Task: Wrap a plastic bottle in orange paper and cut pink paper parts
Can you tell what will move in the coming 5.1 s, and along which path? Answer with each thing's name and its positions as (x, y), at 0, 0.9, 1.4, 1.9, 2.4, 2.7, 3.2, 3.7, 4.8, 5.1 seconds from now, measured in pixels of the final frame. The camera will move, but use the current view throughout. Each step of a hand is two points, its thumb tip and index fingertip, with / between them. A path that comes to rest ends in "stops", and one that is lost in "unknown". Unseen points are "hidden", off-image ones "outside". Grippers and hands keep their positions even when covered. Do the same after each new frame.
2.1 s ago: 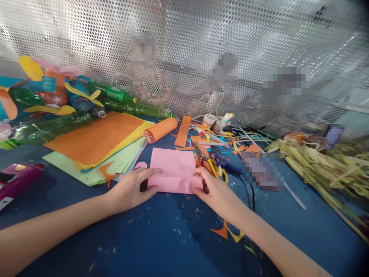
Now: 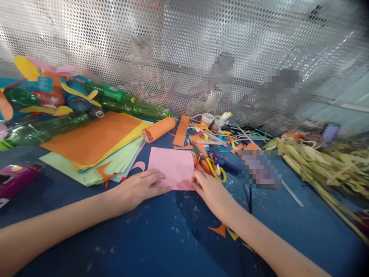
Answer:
left hand: (155, 189)/(172, 190) (152, 190)/(171, 189) (152, 189)/(171, 190) (149, 196)/(161, 197) unknown
right hand: (194, 181)/(193, 184) (182, 201)/(176, 195) (183, 199)/(178, 194) (203, 198)/(197, 194) (204, 194)/(207, 203) (206, 196)/(208, 204) (186, 190)/(188, 167) (196, 192)/(186, 191) (208, 163)/(209, 159) (204, 168)/(206, 162)

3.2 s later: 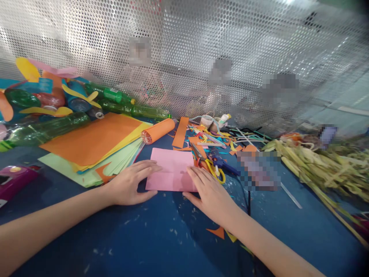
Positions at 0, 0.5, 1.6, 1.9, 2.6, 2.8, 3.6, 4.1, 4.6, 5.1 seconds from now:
pink paper sheet: (171, 169) (171, 175) (178, 170) (171, 164) (176, 151) (184, 153) (177, 155) (177, 152) (166, 149) (166, 148)
left hand: (154, 190)/(163, 170) (150, 185)/(162, 174) (135, 148)/(149, 156) (154, 157)/(157, 152) (145, 129)/(163, 142) (154, 142)/(177, 153) (179, 175)/(177, 164) (176, 173)/(175, 164) (172, 164)/(170, 151) (173, 165)/(169, 151)
right hand: (185, 191)/(187, 168) (194, 193)/(185, 192) (207, 165)/(208, 160) (203, 169)/(205, 163) (202, 168)/(202, 159) (204, 166)/(204, 159) (204, 167)/(202, 158) (207, 165)/(205, 154) (204, 171)/(201, 166) (206, 172)/(203, 168)

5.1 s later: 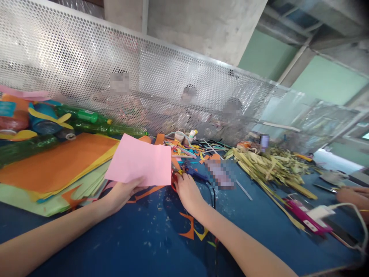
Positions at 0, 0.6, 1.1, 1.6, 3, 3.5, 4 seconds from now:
pink paper sheet: (141, 162) (133, 157) (133, 158) (132, 156) hidden hidden (140, 141)
scissors with red and yellow handles: (176, 170) (179, 175) (176, 181) (174, 175) (173, 182) stops
left hand: (147, 177)/(144, 165) (141, 172)/(139, 164) stops
right hand: (178, 180)/(176, 178) (179, 176)/(173, 173) (172, 178)/(175, 175) (172, 177)/(166, 184) (171, 186)/(164, 186) (171, 186)/(169, 194) (172, 186)/(165, 194)

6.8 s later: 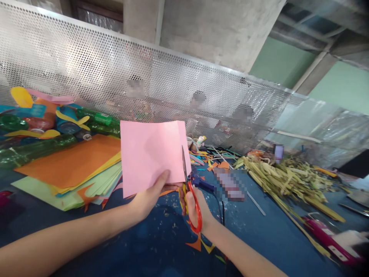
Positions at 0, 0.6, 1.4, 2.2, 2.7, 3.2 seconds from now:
pink paper sheet: (153, 155) (155, 156) (150, 140) (161, 166) (172, 162) (173, 169)
scissors with red and yellow handles: (188, 186) (190, 187) (193, 178) (205, 175) (212, 173) (218, 172)
left hand: (169, 172)/(174, 176) (171, 174)/(173, 177) (159, 159)/(159, 155) (167, 180)/(168, 182) (161, 169)/(160, 175) (171, 178)/(174, 175)
right hand: (184, 190)/(180, 200) (184, 188)/(174, 187) (185, 178)/(178, 187) unknown

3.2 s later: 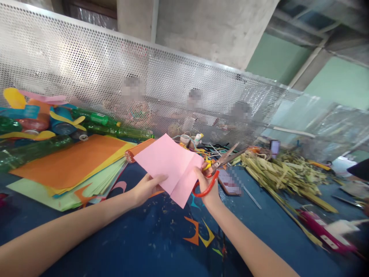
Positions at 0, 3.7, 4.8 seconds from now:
pink paper sheet: (170, 167) (162, 158) (170, 151)
scissors with red and yellow handles: (214, 168) (189, 186) (191, 178)
right hand: (198, 170)/(202, 168) (191, 178)/(184, 202) (189, 176)/(187, 193)

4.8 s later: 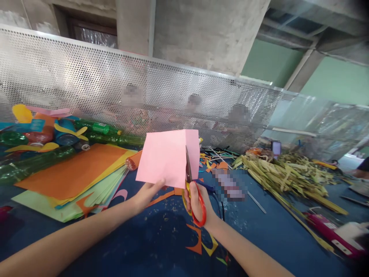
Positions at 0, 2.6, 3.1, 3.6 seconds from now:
pink paper sheet: (169, 157) (137, 208) (131, 212) (134, 211)
scissors with red and yellow handles: (190, 183) hidden (181, 205) (182, 204)
left hand: (165, 179)/(172, 182) (150, 174)/(164, 154) stops

